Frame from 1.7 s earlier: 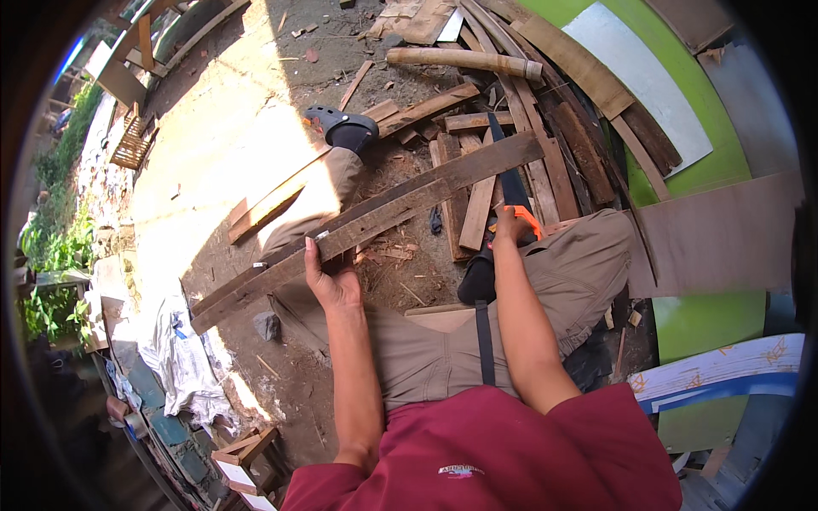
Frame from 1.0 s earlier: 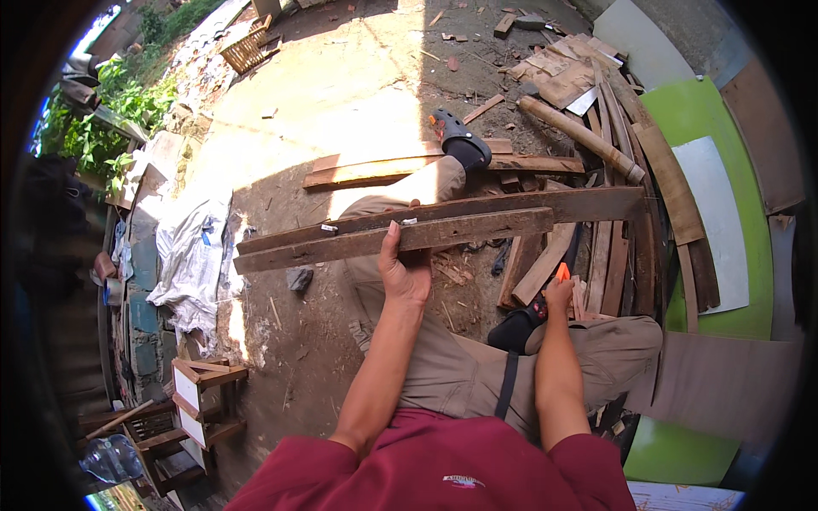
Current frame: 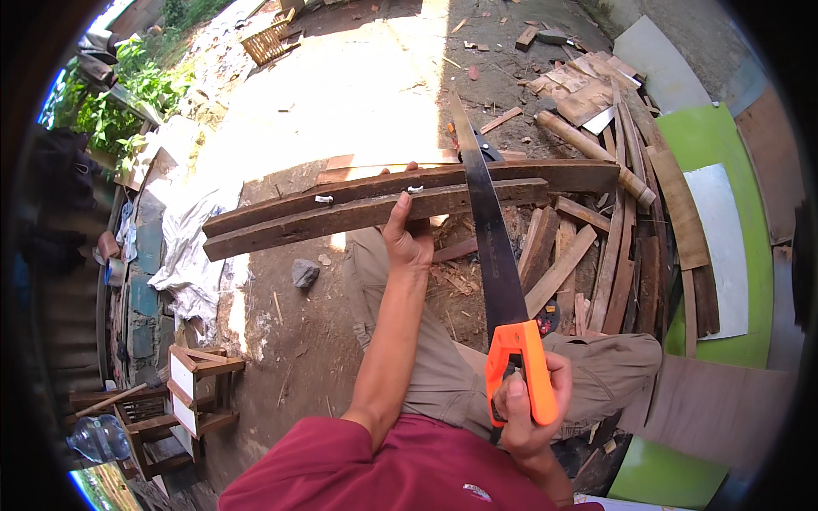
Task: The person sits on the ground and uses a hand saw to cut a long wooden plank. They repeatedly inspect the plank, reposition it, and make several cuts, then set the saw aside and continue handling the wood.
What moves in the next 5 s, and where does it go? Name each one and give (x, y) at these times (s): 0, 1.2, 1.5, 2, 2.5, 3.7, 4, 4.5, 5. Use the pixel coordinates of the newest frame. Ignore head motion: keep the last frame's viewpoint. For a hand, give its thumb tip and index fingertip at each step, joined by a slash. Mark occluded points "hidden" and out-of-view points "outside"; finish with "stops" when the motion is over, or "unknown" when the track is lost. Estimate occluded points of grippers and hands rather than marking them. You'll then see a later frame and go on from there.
hand saw with orange handle: (500, 281) (487, 294) (487, 295) (486, 294) (484, 288) (479, 292) (474, 292) (474, 285) (467, 266)
long dark plank with white clips: (419, 180) (394, 186) (394, 186) (390, 189) (384, 196) (405, 196) (405, 196) (401, 197) (406, 201)
shorter brown wooden plank: (377, 212) (360, 220) (359, 221) (355, 223) (351, 228) (370, 223) stops
left hand: (405, 196)/(402, 169) (394, 205)/(376, 176) (392, 205)/(375, 176) (390, 206)/(374, 178) (396, 210)/(376, 185) (385, 208)/(386, 190) (388, 207)/(395, 188) stops
right hand: (510, 383)/(529, 365) (504, 390)/(521, 371) (504, 391)/(522, 372) (506, 385)/(522, 369) (513, 365)/(523, 356) (476, 403)/(508, 347) (472, 398)/(504, 344) (469, 387)/(503, 332) (472, 359)/(497, 318)

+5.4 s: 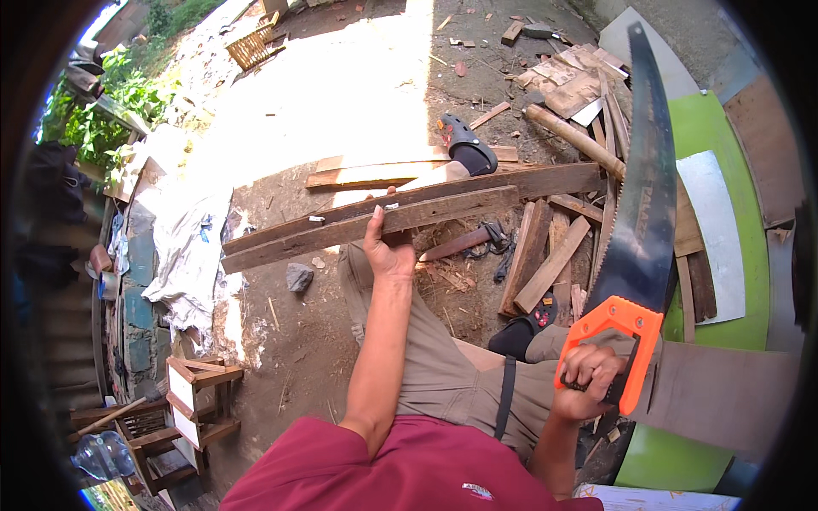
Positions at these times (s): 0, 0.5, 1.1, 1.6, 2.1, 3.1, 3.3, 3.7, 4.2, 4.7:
hand saw with orange handle: (639, 243) (596, 271) (568, 284) stops
long dark plank with white clips: (412, 197) (437, 191) (500, 216) (523, 245) (502, 230) (476, 238) (470, 233) (474, 223) (479, 188) (524, 221)
shorter brown wooden plank: (371, 226) (377, 224) (416, 232) (508, 253) (521, 241) (678, 279) (669, 270) stops
left hand: (379, 210)/(378, 193) (361, 213)/(364, 198) (410, 217)/(424, 204) (440, 233)/(482, 206) (465, 217)/(485, 207) (415, 219)/(454, 208) (415, 217)/(458, 207) (398, 202)/(449, 191) (387, 160)/(450, 147) (413, 178)/(462, 171)
right hand: (604, 374)/(597, 376) (571, 278)/(581, 280) (551, 263)/(539, 265) (563, 271)/(554, 272) (559, 273)/(550, 272) (644, 334)/(631, 343) (614, 302)/(605, 309) (521, 293)/(550, 266) (549, 249)/(574, 223) (582, 264)/(603, 243)

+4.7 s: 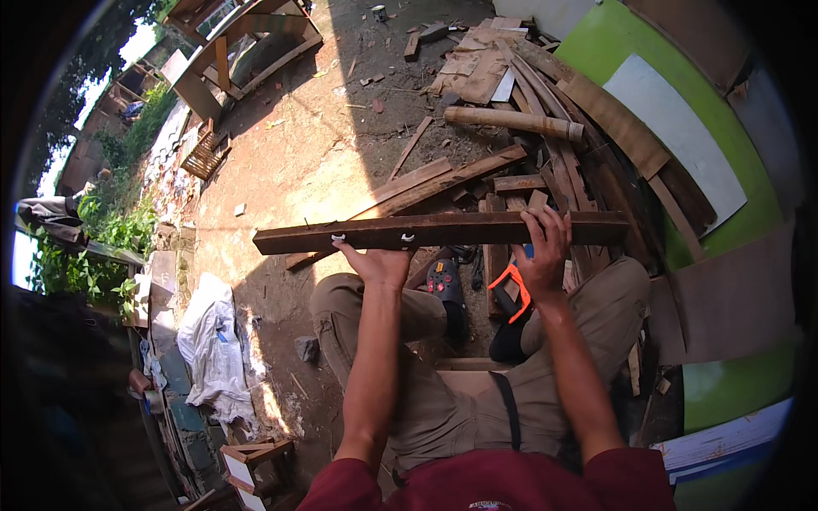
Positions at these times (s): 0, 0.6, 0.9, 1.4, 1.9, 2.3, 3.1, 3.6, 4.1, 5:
long dark plank with white clips: (441, 230) (451, 242) (397, 250) (372, 256) (435, 253) (414, 265) (341, 288) (290, 277) (242, 287) (250, 292)
shorter brown wooden plank: (560, 199) (560, 199) hidden hidden hidden (572, 223) (574, 208) (299, 215) (266, 262) (272, 281)
left hand: (331, 238)/(378, 210) (296, 260)/(343, 217) (282, 279)/(322, 229) (270, 292)/(314, 241) (322, 275)/(356, 255) (323, 287)/(344, 274) (320, 288)/(357, 280) (310, 295)/(339, 309) (290, 311)/(324, 300) (284, 323)/(321, 293)
right hand: (521, 243)/(527, 214) (558, 252)/(573, 233) (543, 243)/(568, 219) (521, 243)/(512, 190) (502, 261)/(512, 225) (581, 270)/(593, 263) (582, 233)/(592, 229) (405, 303)/(409, 272) (373, 330)/(368, 299) (371, 340)/(366, 309)

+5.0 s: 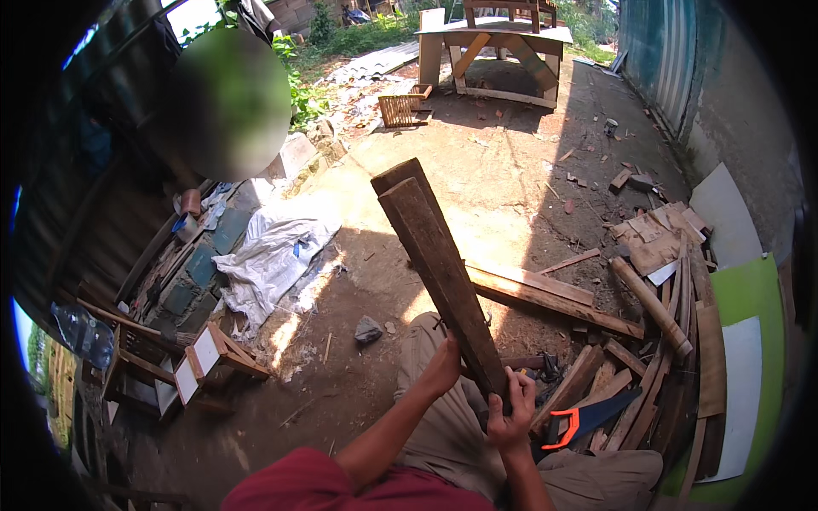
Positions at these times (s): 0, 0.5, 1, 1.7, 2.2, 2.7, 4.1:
long dark plank with white clips: (432, 275) (427, 274) (410, 281) (417, 276) (436, 287) (425, 287) (469, 331)
shorter brown wooden plank: (450, 281) (452, 282) (431, 289) (449, 284) (456, 283) (449, 289) (423, 317)
left hand: (451, 328)/(479, 327) (430, 319)/(482, 329) (415, 320)/(474, 332) (466, 354)/(480, 352) (482, 347)/(491, 347) (479, 386)/(489, 351) (384, 305)/(428, 288)
right hand: (492, 394)/(509, 370) (477, 397)/(498, 373) (467, 396)/(486, 373) (476, 403)/(495, 376) (484, 401)/(502, 373) (475, 406)/(498, 377) (510, 405)/(531, 377)

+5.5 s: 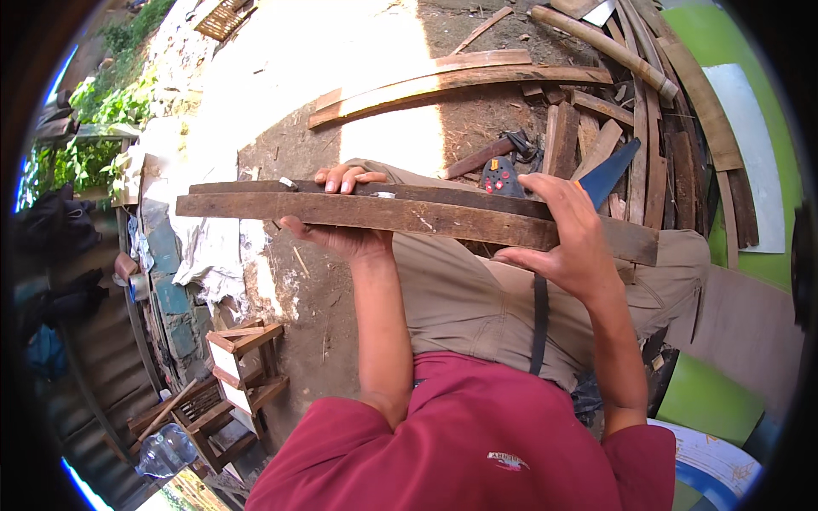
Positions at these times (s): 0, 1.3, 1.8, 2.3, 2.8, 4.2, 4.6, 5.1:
long dark plank with white clips: (415, 194) (357, 208) (400, 202) (343, 198) (337, 182) (300, 152) stops
shorter brown wooden plank: (368, 213) (362, 187) (349, 213) (322, 219) (313, 197) (309, 129) stops
left hand: (282, 229)/(318, 183) (288, 210)/(332, 157) (268, 232)/(314, 184) (287, 212)/(320, 182) (281, 228)/(331, 177) (341, 170)/(366, 145) (342, 172)/(360, 149) (346, 167)/(355, 152)
right hand: (508, 254)/(525, 182) (505, 268)/(495, 212) (500, 266)/(494, 228) (500, 270)/(493, 235) (499, 251)/(489, 214) (503, 234)/(498, 199) (505, 238)/(503, 198) (502, 242)/(503, 201)

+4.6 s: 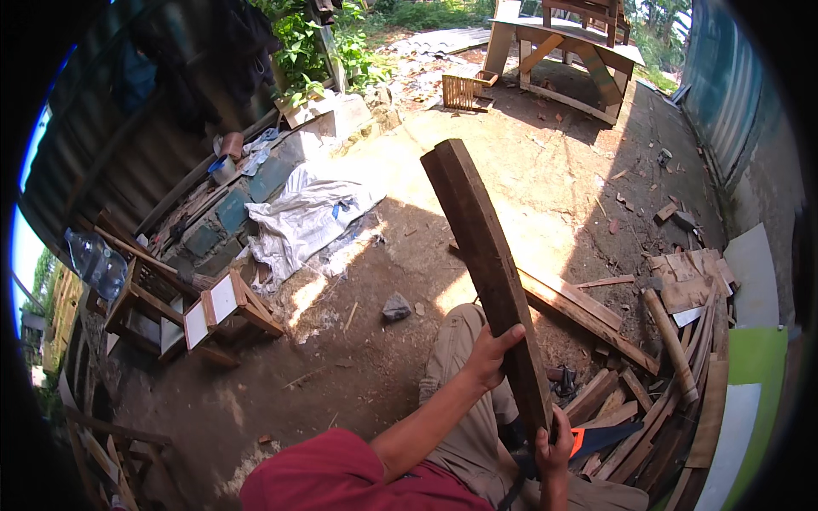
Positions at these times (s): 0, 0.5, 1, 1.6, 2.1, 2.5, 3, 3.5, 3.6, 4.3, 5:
long dark plank with white clips: (483, 281) (485, 280) (483, 281) (506, 226) (563, 292) (558, 290) (486, 317) (515, 340) (515, 339) (497, 286) (560, 311)
shorter brown wooden plank: (502, 278) (506, 279) (503, 280) (532, 213) (531, 283) (527, 281) (475, 290) (472, 323) (470, 322) (518, 280) (530, 297)
left hand: (517, 326)/(522, 318) (523, 327)/(523, 319) (521, 329)/(522, 322) (561, 321)/(557, 293) (561, 381)/(561, 351) (558, 377)/(561, 344) (485, 328)/(511, 301) (420, 319)/(482, 295) (422, 322)/(483, 299) (538, 338)/(547, 323) (568, 391)/(558, 356)
right hand: (540, 428)/(554, 406) (530, 431)/(551, 408) (531, 432)/(551, 408) (549, 385)/(566, 354) (542, 405)/(557, 378) (544, 406)/(557, 378) (542, 408)/(560, 380) (543, 421)/(562, 389) (543, 422)/(561, 390) (557, 426)/(571, 398) (559, 420)/(567, 394)

